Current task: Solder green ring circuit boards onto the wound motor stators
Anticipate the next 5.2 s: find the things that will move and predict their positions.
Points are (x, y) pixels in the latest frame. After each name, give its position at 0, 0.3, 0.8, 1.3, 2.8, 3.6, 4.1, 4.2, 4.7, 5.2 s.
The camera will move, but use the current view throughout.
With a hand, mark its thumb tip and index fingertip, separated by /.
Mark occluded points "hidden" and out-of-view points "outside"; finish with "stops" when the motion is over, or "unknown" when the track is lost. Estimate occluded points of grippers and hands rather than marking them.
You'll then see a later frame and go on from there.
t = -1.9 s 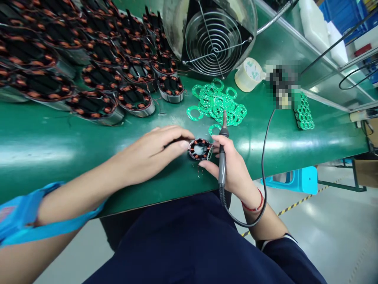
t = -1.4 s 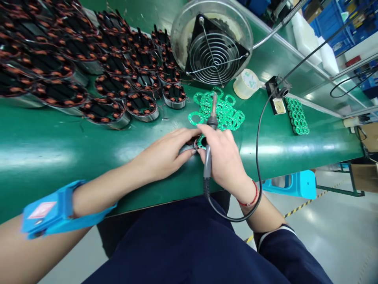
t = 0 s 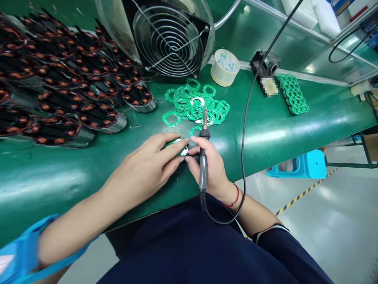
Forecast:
soldering iron: (204, 156) (197, 149) (189, 144) (187, 146) (208, 140) (185, 141) (180, 144) (176, 145) (208, 150) (212, 156)
wound motor stator: (181, 148) (178, 148) (173, 147) (173, 148) (174, 146) (169, 140) (165, 147) stops
green ring circuit board: (181, 146) (178, 146) (173, 145) (174, 147) (175, 144) (170, 138) (165, 145) stops
left hand: (181, 156)/(190, 143) (180, 158)/(175, 131) (168, 143)/(164, 148) (169, 145)/(166, 151) (157, 143)/(157, 150) (157, 155)/(156, 157) (160, 141)/(161, 143) (159, 141)/(160, 143) (149, 138)/(151, 144) (146, 140)/(149, 146)
right hand: (189, 156)/(185, 138) (185, 155)/(173, 132) (164, 158)/(160, 130) (172, 157)/(153, 140) (202, 146)/(197, 126) (173, 148)/(158, 121) (159, 161)/(145, 133) (162, 158)/(143, 136) (194, 152)/(187, 135) (192, 156)/(186, 146)

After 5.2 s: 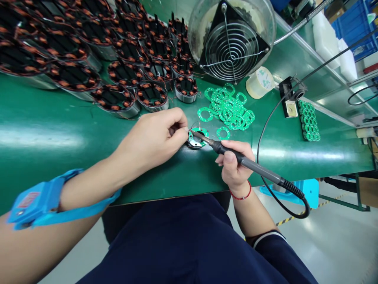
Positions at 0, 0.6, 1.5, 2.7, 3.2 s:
soldering iron: (242, 160) (214, 142) (214, 151) (221, 143) (232, 143)
wound motor stator: (197, 139) (200, 138) (196, 139) (198, 140) (205, 140)
left hand: (183, 129)/(183, 134) (190, 131)/(188, 130) (186, 129)/(182, 134) (181, 128)/(178, 134) (200, 150)/(207, 136)
right hand: (225, 155)/(219, 144) (201, 144)/(197, 116) (204, 145)/(194, 128) (204, 143)/(210, 117) (213, 140)/(221, 120)

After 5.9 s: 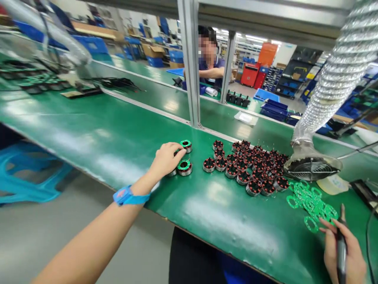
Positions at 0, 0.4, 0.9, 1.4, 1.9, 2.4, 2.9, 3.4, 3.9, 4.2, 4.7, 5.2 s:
soldering iron: (341, 245) (334, 245) (274, 234) (274, 243) (272, 233) (271, 231) (272, 234) (295, 242) (291, 251) (284, 242) (284, 250) (280, 244)
wound motor stator with green board: (185, 167) (187, 169) (249, 224) (256, 226) (259, 222) (260, 223) (263, 223) (223, 185) stops
wound motor stator with green board: hidden (172, 168) (172, 168) (172, 168) (172, 168) (172, 168) (172, 168) (172, 168) (209, 209) (258, 240) (261, 235) (259, 234)
left hand: (182, 151)/(182, 151) (185, 176)/(188, 166) (247, 230)/(245, 206) (260, 231)/(259, 215) (249, 223)/(251, 215) (254, 216)/(248, 222) (254, 234)/(254, 214) (210, 184)/(201, 170) (219, 215)/(211, 213) (262, 248)/(259, 229) (255, 243)/(256, 216) (252, 226)/(254, 230)
right hand: (324, 231)/(331, 219) (320, 229)/(327, 220) (258, 231)/(259, 210) (268, 235)/(262, 218) (257, 229)/(260, 212) (256, 229)/(258, 211) (261, 231)/(262, 213) (279, 230)/(281, 215) (276, 239)/(272, 224) (267, 240)/(268, 219) (264, 247)/(274, 224) (263, 244)/(265, 223)

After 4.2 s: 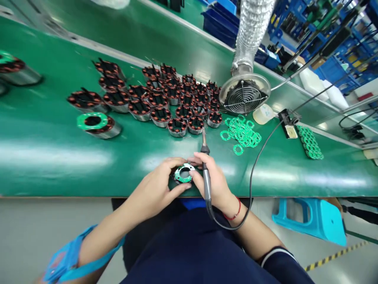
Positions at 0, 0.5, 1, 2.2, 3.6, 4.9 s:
soldering iron: (206, 170) (205, 175) (205, 172) (206, 172) (207, 171) (215, 169)
wound motor stator with green board: (184, 174) (189, 170) (188, 169) (190, 168) (193, 168) (200, 162)
left hand: (185, 180)/(184, 165) (180, 178)/(182, 155) (174, 165)/(182, 168) (175, 175)/(180, 161) (175, 179)/(185, 168) (4, 77)/outside
right hand: (190, 172)/(190, 154) (187, 178)/(197, 157) (188, 176)/(189, 159) (189, 175)/(193, 158) (192, 173)/(194, 158) (197, 169)/(208, 149)

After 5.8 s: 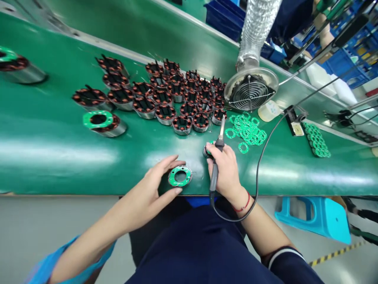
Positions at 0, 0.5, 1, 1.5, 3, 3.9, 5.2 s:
soldering iron: (217, 159) (215, 171) (224, 172) (224, 176) (211, 173) (210, 174) (209, 176)
wound motor stator: (179, 177) (185, 181) (189, 183) (194, 186) (193, 175) (194, 174) (201, 172)
left hand: (178, 185)/(176, 156) (189, 187)/(189, 168) unknown
right hand: (209, 163)/(200, 148) (199, 174)/(198, 160) (201, 179)/(210, 155) (203, 172)/(213, 154) (193, 184)/(197, 162) (191, 182)/(193, 160) (192, 180)/(198, 159)

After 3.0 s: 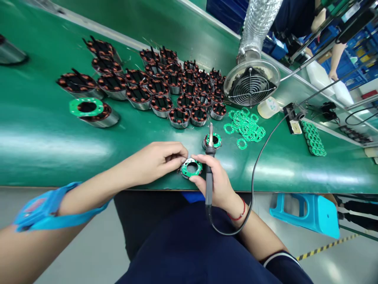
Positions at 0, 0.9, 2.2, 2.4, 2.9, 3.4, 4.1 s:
soldering iron: (209, 167) (207, 169) (207, 171) (222, 167) (197, 163) stops
wound motor stator: (191, 169) (192, 168) (199, 166) (197, 166) (155, 147) (100, 127) (100, 127)
wound motor stator with green board: (212, 142) (212, 142) (212, 142) (212, 142) (177, 144) (124, 109) (124, 109)
wound motor stator with green board: (11, 52) (11, 52) (11, 52) (11, 52) (11, 52) outside (96, 130)
left hand: (186, 157)/(183, 165) (168, 173)/(181, 172) (182, 184)/(180, 157) (192, 171)/(198, 150) (175, 154)/(178, 141) outside (87, 130)/(74, 99)
right hand: (190, 178)/(195, 156) (188, 177)/(191, 154) (190, 175)/(196, 153) (206, 165)/(215, 144) (190, 166)/(185, 142) (189, 163)/(186, 145) (190, 163)/(187, 146)

